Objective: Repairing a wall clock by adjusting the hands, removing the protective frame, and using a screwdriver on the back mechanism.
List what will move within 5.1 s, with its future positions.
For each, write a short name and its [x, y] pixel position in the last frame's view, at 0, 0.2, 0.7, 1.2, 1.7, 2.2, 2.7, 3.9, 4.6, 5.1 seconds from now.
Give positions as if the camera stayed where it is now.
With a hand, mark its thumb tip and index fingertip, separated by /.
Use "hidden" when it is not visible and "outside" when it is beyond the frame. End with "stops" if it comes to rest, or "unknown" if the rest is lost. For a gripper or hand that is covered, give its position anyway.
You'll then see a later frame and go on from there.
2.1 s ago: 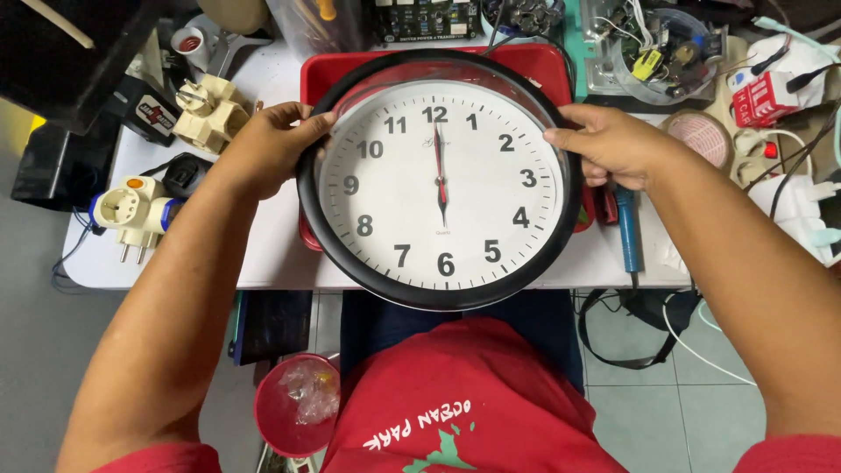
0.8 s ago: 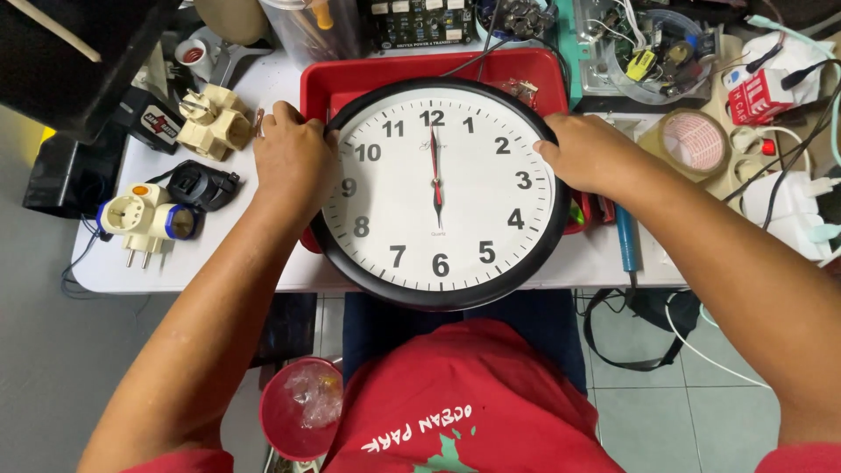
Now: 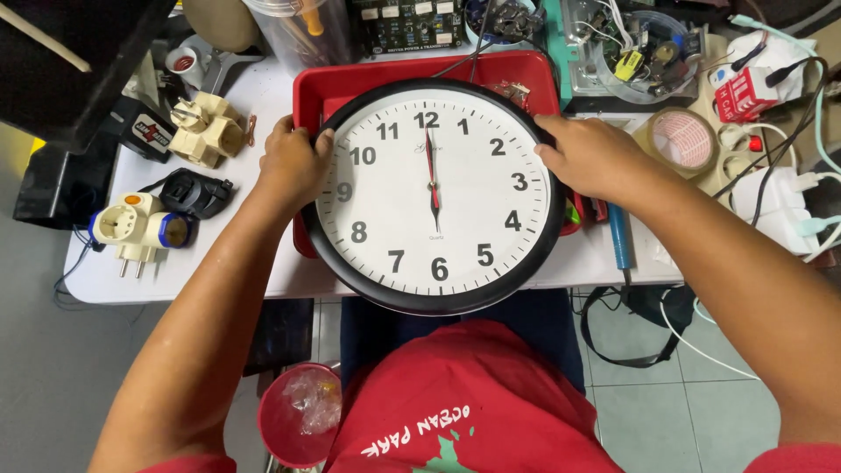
round black wall clock: [434, 194] [431, 194] [434, 180] [428, 186] [426, 183] [427, 197] [434, 166] [430, 204] [422, 190] [415, 220]
left hand: [326, 131]/[312, 138] [325, 129]/[311, 139] [314, 120]/[309, 130] [311, 128]/[320, 145] [323, 134]/[329, 140] [302, 134]/[312, 135] [274, 116]/[300, 144] [278, 165]/[285, 141] [293, 155]/[316, 132] [295, 158]/[315, 133]
right hand: [545, 148]/[538, 125] [549, 154]/[542, 129] [509, 255]/[476, 233] [508, 249]/[480, 234] [519, 290]/[495, 214] [591, 155]/[583, 143] [580, 119]/[562, 126] [604, 235]/[570, 182] [538, 219]/[512, 228] [524, 267]/[490, 268]

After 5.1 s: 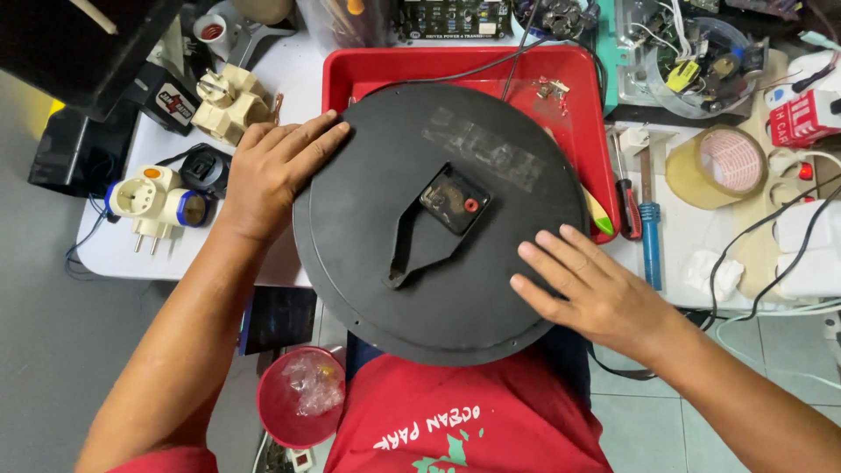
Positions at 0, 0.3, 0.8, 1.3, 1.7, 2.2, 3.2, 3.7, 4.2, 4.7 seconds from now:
round black wall clock: [442, 223] [444, 232] [436, 214] [446, 206] [447, 208] [427, 196] [503, 171] [498, 168] [509, 95] [518, 75]
left hand: [321, 146]/[345, 123] [339, 129]/[357, 108] [315, 83]/[332, 69] [345, 329]/[366, 310] [407, 294]/[415, 265] [336, 292]/[347, 263] [353, 111]/[379, 102] [356, 91]/[386, 90] [343, 23]/[381, 44] [339, 40]/[393, 43]
right hand: [552, 283]/[515, 281] [516, 318]/[495, 314] [472, 301]/[453, 284] [461, 307]/[438, 282] [458, 307]/[435, 285] [545, 281]/[553, 179] [670, 185]/[662, 169] [663, 173]/[659, 159] [659, 54]/[641, 63] [689, 42]/[677, 39]

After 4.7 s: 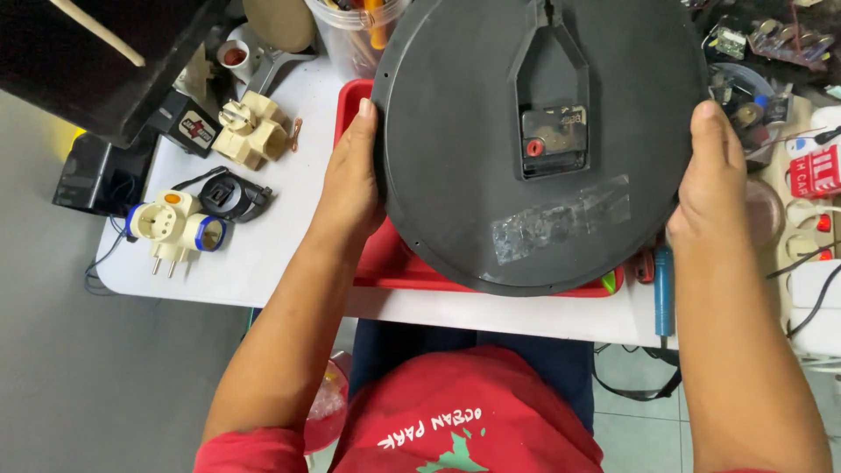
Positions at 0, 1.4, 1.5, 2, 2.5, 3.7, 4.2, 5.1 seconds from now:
round black wall clock: [539, 131] [521, 151] [520, 146] [506, 142] [497, 140] [492, 140] [489, 146] [488, 129]
left hand: [366, 102]/[418, 98] [366, 101]/[397, 126] [364, 102]/[391, 128] [355, 106]/[379, 125] [351, 97]/[376, 90] [343, 104]/[361, 88] [335, 99]/[359, 94] [332, 114]/[351, 93]
right hand: [712, 108]/[699, 97] [695, 122]/[687, 108] [688, 117]/[680, 107] [656, 103]/[629, 104] [658, 108]/[653, 95] [666, 112]/[665, 101] [667, 143]/[680, 124] [653, 127]/[631, 118]

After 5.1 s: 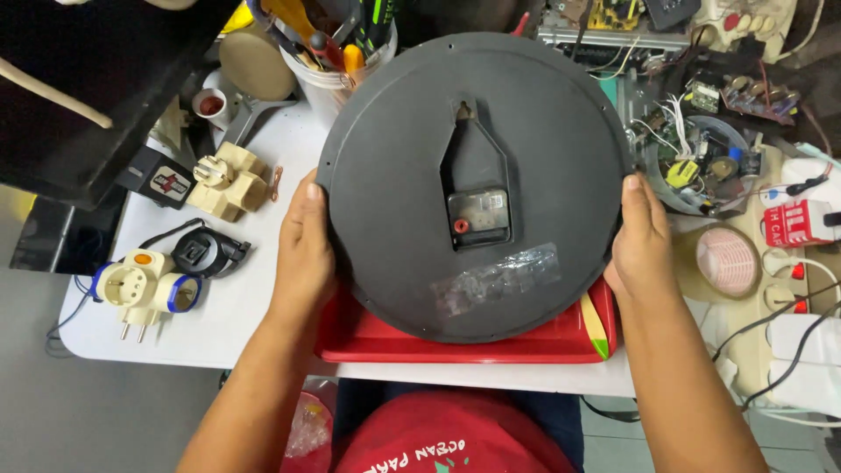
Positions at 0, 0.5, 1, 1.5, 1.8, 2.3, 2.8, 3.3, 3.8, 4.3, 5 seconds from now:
round black wall clock: [473, 188] [468, 189] [474, 195] [472, 219] [462, 231] [461, 227] [467, 232] [469, 213] [466, 222] [455, 228] [447, 211]
left hand: [312, 183]/[333, 156] [311, 181]/[335, 152] [317, 182]/[347, 162] [316, 195]/[340, 170] [315, 200]/[344, 186] [325, 187]/[359, 180] [331, 180]/[366, 190] [294, 169]/[378, 169] [297, 171]/[378, 172] [302, 172]/[367, 168] [319, 166]/[377, 177]
right hand: [635, 183]/[613, 172] [627, 186]/[607, 177] [633, 191]/[618, 177] [632, 204]/[631, 187] [606, 201]/[598, 179] [489, 283]/[485, 179] [484, 259]/[485, 199] [509, 240]/[503, 175] [509, 247]/[502, 188] [498, 259]/[483, 198] [499, 253]/[482, 187]

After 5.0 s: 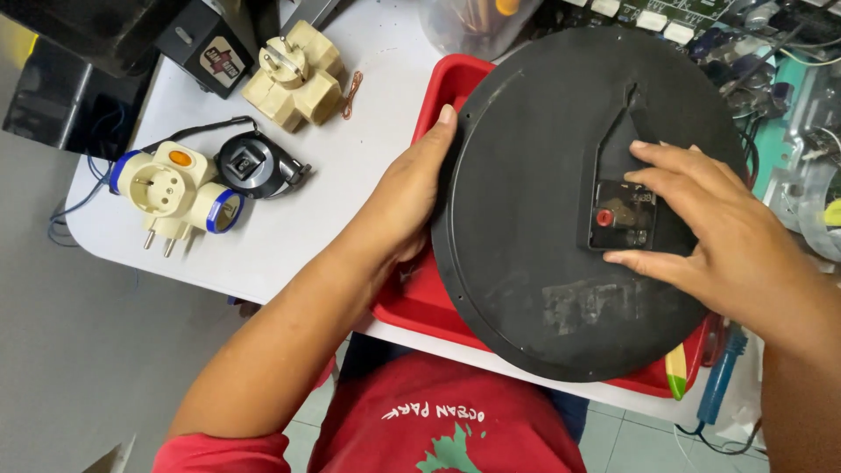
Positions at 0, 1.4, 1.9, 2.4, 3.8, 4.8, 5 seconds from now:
round black wall clock: [587, 205] [586, 196] [588, 196] [597, 203] [583, 217] [532, 312] [531, 316]
left hand: [450, 107]/[506, 136] [455, 106]/[500, 125] [460, 114]/[494, 147] [461, 118]/[499, 145] [438, 118]/[447, 168] [425, 175]/[439, 217] [428, 173]/[437, 201]
right hand: [622, 266]/[629, 180] [619, 263]/[624, 175] [623, 262]/[626, 170] [615, 260]/[622, 176] [755, 223]/[755, 189] [679, 326]/[695, 281] [675, 318]/[686, 273]

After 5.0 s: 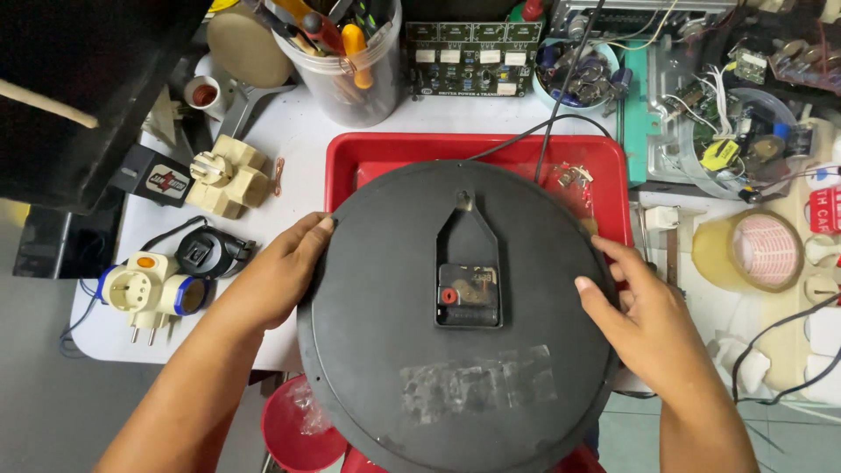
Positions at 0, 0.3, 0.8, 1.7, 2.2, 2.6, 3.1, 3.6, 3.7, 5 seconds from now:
round black wall clock: [459, 318] [464, 320] [462, 299] stops
red plastic tray: [478, 246] [469, 238] [465, 229] stops
white plug-in lamp socket with red interior: [205, 96] [205, 96] [205, 96] [205, 96] [220, 75] [260, 90] [325, 113] [416, 146] [472, 166] [558, 246]
left hand: [331, 219]/[349, 240] [336, 226]/[354, 219] [347, 202]/[356, 201] [347, 202]/[349, 173] [210, 113]/[216, 94] [211, 161]/[213, 97] [188, 127]/[182, 82] [422, 188]/[396, 117] [466, 208]/[449, 145] [533, 270]/[533, 263]
right hand: [584, 287]/[589, 245] [590, 297]/[599, 254] [582, 287]/[603, 240] [576, 267]/[595, 238] [622, 258]/[639, 227] [643, 276]/[658, 248] [649, 280]/[659, 250] [667, 239]/[645, 221] [635, 242]/[614, 218] [565, 230]/[547, 205]

